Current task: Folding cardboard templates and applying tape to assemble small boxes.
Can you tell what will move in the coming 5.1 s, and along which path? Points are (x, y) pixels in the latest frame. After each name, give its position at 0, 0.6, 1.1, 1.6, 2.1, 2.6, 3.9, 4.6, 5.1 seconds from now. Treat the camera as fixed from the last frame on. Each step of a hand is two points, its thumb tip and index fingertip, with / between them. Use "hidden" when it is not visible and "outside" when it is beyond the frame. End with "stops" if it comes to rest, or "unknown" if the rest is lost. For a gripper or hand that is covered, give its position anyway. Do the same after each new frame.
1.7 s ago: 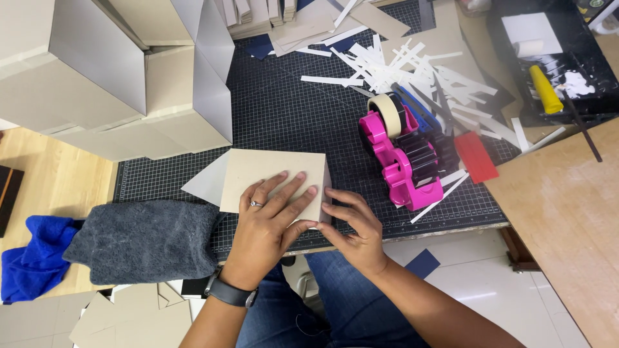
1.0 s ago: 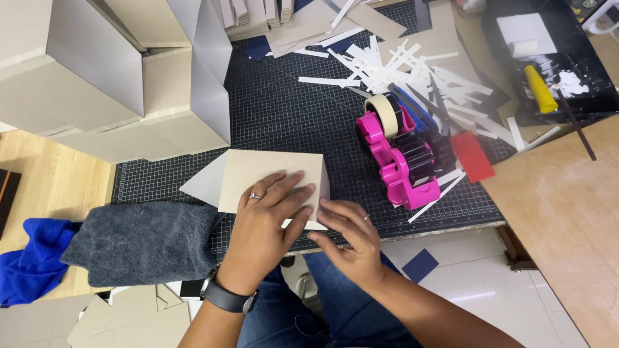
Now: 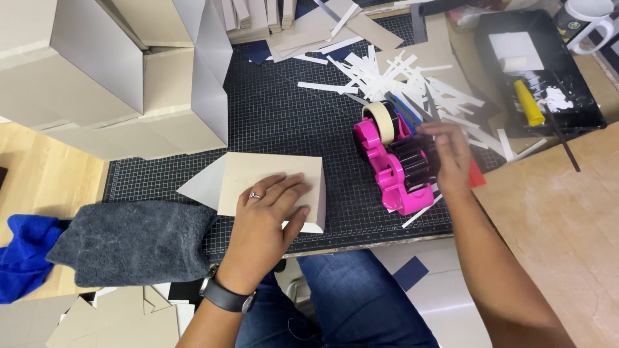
piece of masking tape: hidden (408, 172) (409, 169) (330, 208) (323, 208) (322, 208) (319, 207) hidden hidden
left hand: (306, 209)/(311, 188) (305, 209)/(311, 192) (301, 206)/(309, 192) (302, 205)/(310, 193) (308, 210)/(310, 191) (314, 204)/(310, 191) (305, 220)/(311, 205) (303, 187)/(312, 169) (301, 184)/(315, 163)
right hand: (442, 131)/(425, 128) (411, 119)/(419, 139) (411, 161)/(416, 159) (343, 213)/(337, 208) (334, 211)/(328, 209) (330, 209)/(327, 207) (324, 195)/(335, 194) (434, 156)/(435, 163) (435, 135)/(420, 143)

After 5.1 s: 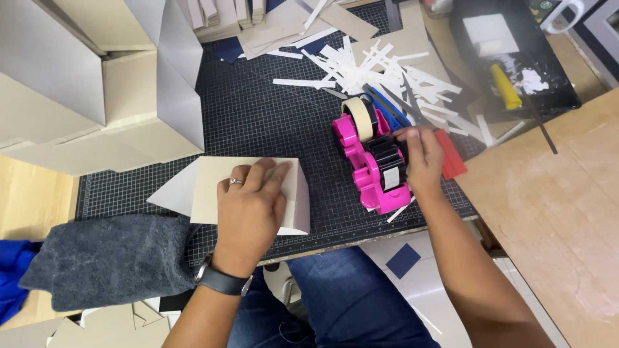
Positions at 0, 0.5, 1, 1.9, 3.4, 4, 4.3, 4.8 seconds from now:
piece of masking tape: hidden (388, 161) (379, 144) (299, 169) (295, 170) hidden hidden hidden
piece of masking tape: hidden hidden (393, 181) (393, 181) (393, 181) (393, 181) (393, 182) (306, 189)
left hand: (276, 189)/(289, 166) (274, 186)/(289, 167) (274, 186)/(286, 166) (288, 170)/(284, 166) (299, 186)/(288, 174) (277, 189)/(286, 177) (274, 189)/(284, 178) (271, 189)/(283, 179)
right hand: (411, 128)/(398, 137) (403, 128)/(411, 135) (385, 147)/(386, 147) (312, 171)/(307, 168) (301, 160)/(310, 164) (407, 177)/(413, 176) (396, 180)/(402, 175) (320, 191)/(315, 185)

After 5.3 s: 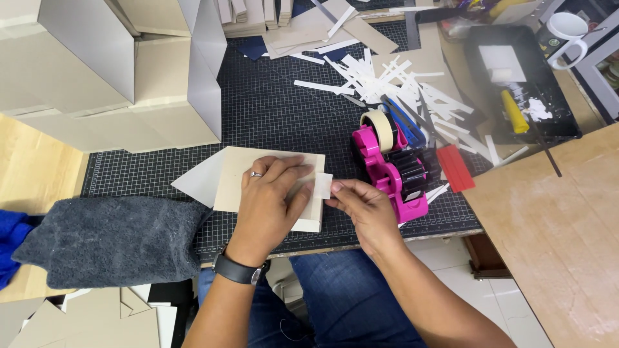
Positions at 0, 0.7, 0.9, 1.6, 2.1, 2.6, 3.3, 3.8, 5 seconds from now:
folded cardboard box template: (266, 184) (267, 184) (268, 183) (268, 185) (268, 185) (267, 185) (270, 183) (288, 211) (306, 225)
red plastic scraper: (455, 168) (455, 168) (455, 168) (455, 168) (449, 164) (463, 150) (310, 231) (330, 159) (364, 129)
left hand: (309, 187)/(312, 173) (317, 179)/(311, 172) (319, 173)/(312, 171) (326, 185)/(316, 170) (322, 207)/(313, 170) (332, 256)/(304, 219) (331, 194)/(330, 184) (320, 242)/(323, 214) (302, 257)/(301, 238)
right hand: (333, 187)/(328, 184) (332, 185)/(329, 184) (330, 183)/(329, 184) (348, 194)/(356, 191) (450, 162)/(470, 155) (470, 152)/(477, 152) (315, 239)/(305, 225) (330, 166)/(336, 127) (362, 138)/(382, 75)

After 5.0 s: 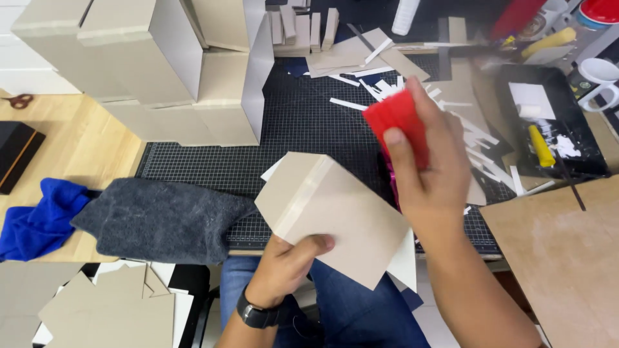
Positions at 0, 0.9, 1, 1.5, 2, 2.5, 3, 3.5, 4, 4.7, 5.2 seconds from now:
folded cardboard box template: (334, 213) (327, 194) (318, 191) (335, 217) (350, 237) (298, 186) (279, 189) (283, 196) (281, 198) (287, 195) (289, 197)
red plastic scraper: (397, 126) (312, 237) (324, 215) (420, 146) (406, 180) (422, 185) (341, 193) (344, 194) (346, 198) (349, 198) (351, 199)
left hand: (328, 240)/(329, 223) (344, 251)/(343, 248) (344, 250)/(342, 249) (338, 256)/(343, 230) (354, 274)/(360, 233) (350, 260)/(352, 254) (321, 217)/(325, 193) (315, 214)/(323, 198) (317, 207)/(320, 200) (313, 207)/(323, 200) (314, 207)/(325, 194)
right hand: (394, 133)/(415, 86) (335, 236)/(312, 207) (338, 225)/(328, 187) (420, 142)/(416, 118) (378, 183)/(366, 170) (394, 185)/(378, 174) (330, 193)/(329, 195) stops

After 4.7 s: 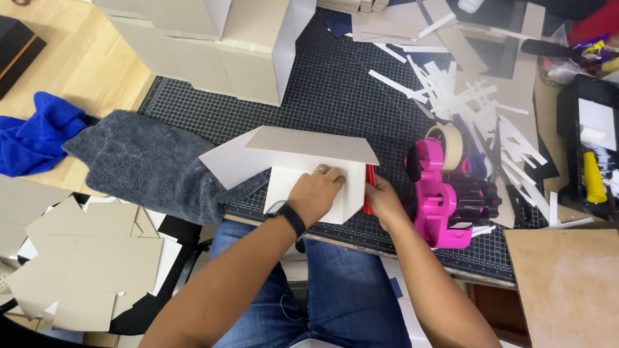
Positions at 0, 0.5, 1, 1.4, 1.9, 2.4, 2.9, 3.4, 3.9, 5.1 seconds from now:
folded cardboard box template: (302, 168) (304, 171) (306, 170) (308, 171) (311, 170) (300, 172) (301, 172) (304, 172) (309, 169) (283, 139)
red plastic scraper: (370, 187) (372, 189) (374, 192) (371, 215) hidden hidden hidden hidden hidden (375, 191)
left hand: (328, 187)/(341, 181) (329, 188)/(344, 176) (330, 190)/(341, 175) (328, 189)/(342, 174) (330, 192)/(340, 175) (334, 193)/(340, 177) (334, 195)/(341, 177) (333, 196)/(342, 175) (334, 197)/(343, 175) (273, 170)/(300, 159)
right hand: (356, 180)/(349, 176) (355, 178)/(349, 179) (355, 176)/(348, 179) (360, 187)/(352, 190) (371, 162)/(365, 165) (351, 194)/(352, 194) (354, 184)/(348, 191) (360, 178)/(354, 182) (367, 172)/(358, 174) (364, 192)/(392, 166)

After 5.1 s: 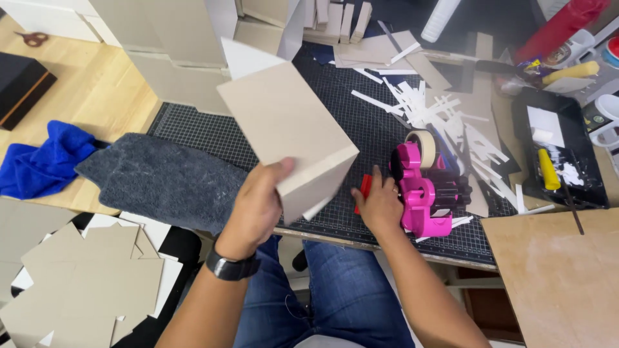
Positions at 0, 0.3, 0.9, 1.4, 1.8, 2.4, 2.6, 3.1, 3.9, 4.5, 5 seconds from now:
folded cardboard box template: (288, 133) (306, 191) (312, 208) (321, 219) (309, 184) (317, 173) (322, 163) (337, 169) (354, 151) (340, 164) (329, 170)
red plastic scraper: (364, 191) (366, 185) (399, 170) (512, 149) (482, 193) stops
left hand: (283, 156)/(301, 151) (239, 169)/(289, 143) (310, 215)/(322, 178) (287, 203)/(308, 176) (317, 198)/(323, 166) (364, 238)/(369, 200) (284, 235)/(286, 231) (259, 192)/(265, 149) (391, 223)/(405, 179) (389, 163)/(383, 165) (388, 167)/(373, 163)
right hand: (354, 191)/(377, 168) (356, 192)/(384, 168) (392, 181)/(419, 135) (504, 159)/(539, 135) (476, 172)/(503, 156) (373, 192)/(383, 163) (382, 178)/(389, 153) (356, 155)/(365, 136) (589, 201)/(608, 198) (609, 180)/(608, 183) (614, 177)/(599, 178)

